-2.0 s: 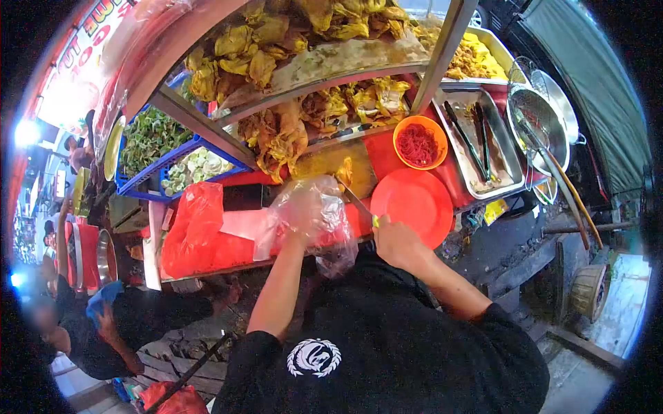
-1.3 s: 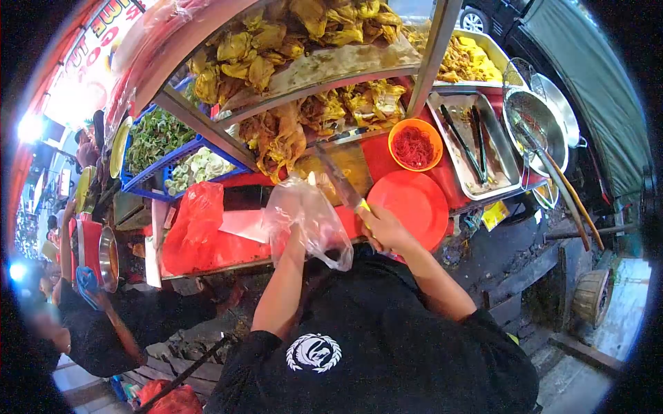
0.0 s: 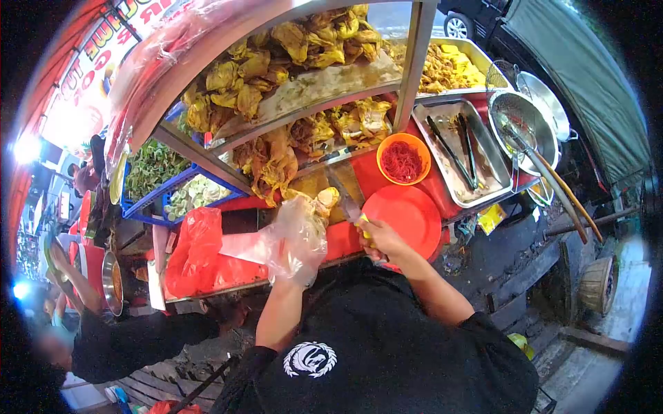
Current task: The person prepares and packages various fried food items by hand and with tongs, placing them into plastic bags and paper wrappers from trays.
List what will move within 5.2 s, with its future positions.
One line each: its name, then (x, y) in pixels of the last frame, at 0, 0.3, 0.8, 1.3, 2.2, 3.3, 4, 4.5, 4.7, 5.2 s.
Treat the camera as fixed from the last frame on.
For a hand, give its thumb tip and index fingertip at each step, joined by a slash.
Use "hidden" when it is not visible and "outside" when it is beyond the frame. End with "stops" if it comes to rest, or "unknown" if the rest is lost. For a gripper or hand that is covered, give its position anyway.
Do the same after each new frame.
knife with yellow-green handle: (353, 211) (379, 200) (402, 192) (413, 190) (424, 197) (372, 212) (387, 162) (405, 169) (395, 203) (379, 211)
yellow seasoned chicken piece: (316, 203) (319, 189) (327, 133) (329, 128) stops
yellow seasoned chicken piece: hidden hidden hidden hidden (261, 73) (332, 204) (329, 183) (321, 189) (318, 191) (315, 192)
left hand: (315, 215)/(311, 208) (306, 190)/(305, 183) (336, 121)/(335, 120) (304, 149)/(302, 147) (281, 71)/(258, 58) (321, 205)/(325, 191) (344, 203)/(337, 186) (307, 179)/(302, 161) (291, 183)/(288, 164) (329, 204)/(318, 188)
right hand: (362, 222)/(360, 233) (394, 214)/(390, 228) (416, 217)/(412, 228) (425, 214)/(421, 225) (433, 221)/(429, 231) (384, 233)/(385, 245) (395, 182)/(384, 190) (411, 191)/(402, 197) (401, 223)/(395, 227) (386, 233)/(384, 241)

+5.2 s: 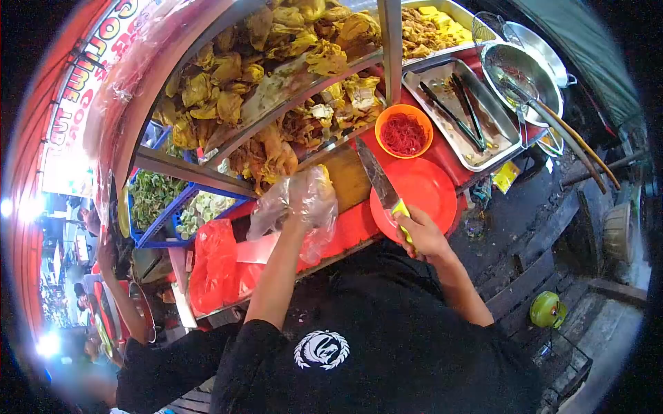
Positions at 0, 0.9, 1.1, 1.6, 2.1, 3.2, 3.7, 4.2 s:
knife with yellow-green handle: (386, 191) (363, 196) (354, 196) (362, 210) (354, 200) (367, 223) (364, 198) (369, 207)
yellow seasoned chicken piece: (318, 183) (313, 180) (319, 187) (330, 183) (332, 178) (328, 178) (322, 183) (323, 183)
left hand: (334, 193)/(321, 178) (303, 194)/(302, 189) (312, 193)/(311, 186) (326, 204)/(325, 194) (318, 202)/(316, 191) (324, 194)/(304, 187) (329, 190)/(309, 179) (320, 190)/(306, 179)
right hand: (398, 213)/(397, 222) (380, 217)/(383, 224) (368, 214)/(372, 221) (378, 228)/(386, 224) (370, 216)/(376, 212) (370, 232)/(381, 232) (377, 215)/(387, 214) (382, 224)/(393, 224)

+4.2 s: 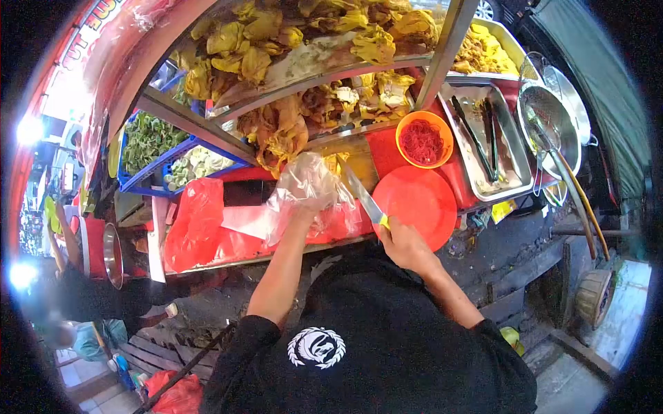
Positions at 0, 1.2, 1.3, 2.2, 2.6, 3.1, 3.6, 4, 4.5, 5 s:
knife with yellow-green handle: (372, 207) (366, 196) (365, 197) (428, 182) (434, 180) (429, 183) (398, 187) (370, 202) (357, 209) (357, 206)
yellow seasoned chicken piece: (329, 169) (340, 176) (335, 175) (327, 109) (347, 95) hidden hidden hidden hidden hidden
yellow seasoned chicken piece: (373, 45) (373, 45) (373, 45) (373, 45) (373, 45) (366, 46) (338, 173) (322, 182) (324, 175) (331, 176)
left hand: (325, 175)/(313, 160) (330, 186)/(325, 182) (317, 179)/(322, 180) (316, 98)/(323, 92) (319, 117)/(317, 111) (378, 65)/(379, 47) (329, 171)/(332, 168) (301, 197)/(303, 188) (311, 185)/(308, 171) (332, 196)/(324, 186)
right hand: (381, 228)/(391, 230) (374, 216)/(385, 215) (373, 217)/(383, 216) (440, 207)/(431, 218) (442, 207)/(435, 216) (439, 211)/(433, 219) (409, 208)/(406, 219) (382, 224)/(387, 235) (368, 227)/(377, 228) (365, 226)/(374, 225)

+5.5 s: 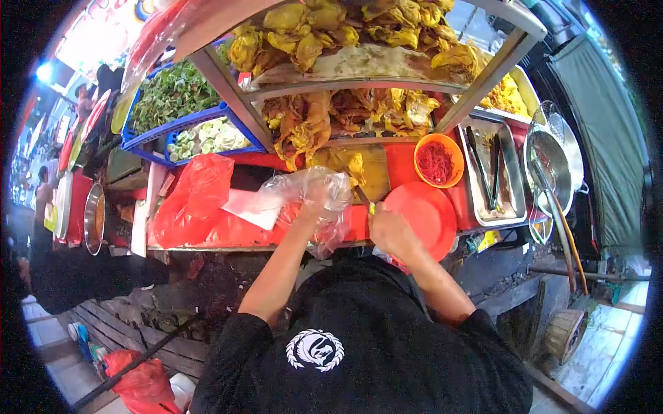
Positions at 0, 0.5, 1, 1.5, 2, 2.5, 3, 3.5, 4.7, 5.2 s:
knife with yellow-green handle: (367, 202) (370, 217) (376, 200) (384, 218) (372, 202) (459, 192) (474, 202) (473, 205) (398, 216) (393, 208)
yellow seasoned chicken piece: (349, 172) (351, 173) (340, 186) (352, 191) (345, 187) (393, 113) (426, 102) hidden hidden hidden
yellow seasoned chicken piece: (456, 60) (456, 60) (456, 60) (456, 60) (456, 60) (456, 60) (456, 60) (452, 60) (379, 187) (356, 182)
left hand: (349, 200)/(340, 182) (354, 183)/(341, 184) (326, 187)/(325, 178) (354, 197)/(348, 189) (330, 189)/(330, 186) (382, 108)/(390, 104) (422, 116)/(418, 90) (452, 83)/(448, 66) (371, 183)/(379, 169) (341, 191)/(334, 177)
right hand: (376, 221)/(382, 220) (371, 226)/(380, 225) (385, 222)/(386, 228) (392, 239)/(398, 239) (381, 222)/(383, 232) (466, 216)/(456, 224) (479, 225)/(469, 233) (475, 227)/(465, 234) (401, 229)/(402, 235) (399, 226)/(402, 228)

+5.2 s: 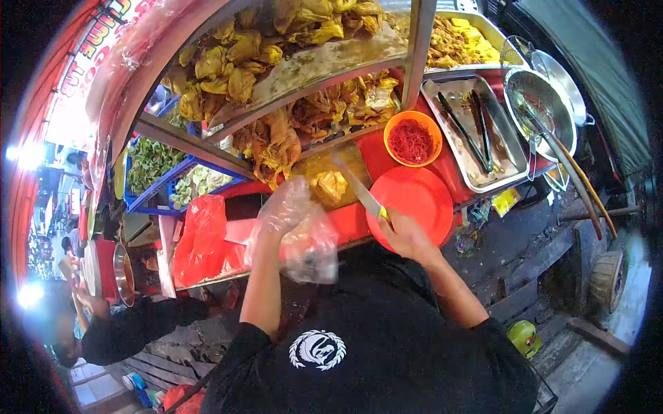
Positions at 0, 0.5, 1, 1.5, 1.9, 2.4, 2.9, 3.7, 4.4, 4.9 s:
knife with yellow-green handle: (371, 202) (352, 209) (342, 200) (352, 209) (348, 212) (339, 202) (373, 205) (364, 200) (373, 188) (344, 163)
yellow seasoned chicken piece: (329, 186) (317, 179) (317, 177) (326, 176) (327, 176) (326, 182) (338, 187) (334, 188) (326, 172) (274, 143)
left hand: (315, 199)/(308, 187) (313, 189)/(314, 182) (315, 196)/(312, 188) (320, 199)/(317, 191) (329, 187)/(321, 186) (322, 196)/(323, 194) (337, 193)/(331, 185) (324, 194)/(332, 193) (297, 184)/(309, 165) (266, 127)/(258, 127)
right hand: (379, 218)/(387, 219) (365, 226)/(368, 234) (353, 214)/(365, 212) (358, 222)/(371, 217) (349, 223)/(358, 217) (349, 213)/(352, 225) (384, 226)/(393, 226) (368, 213)/(378, 212) (388, 202)/(386, 217) (355, 176)/(362, 179)

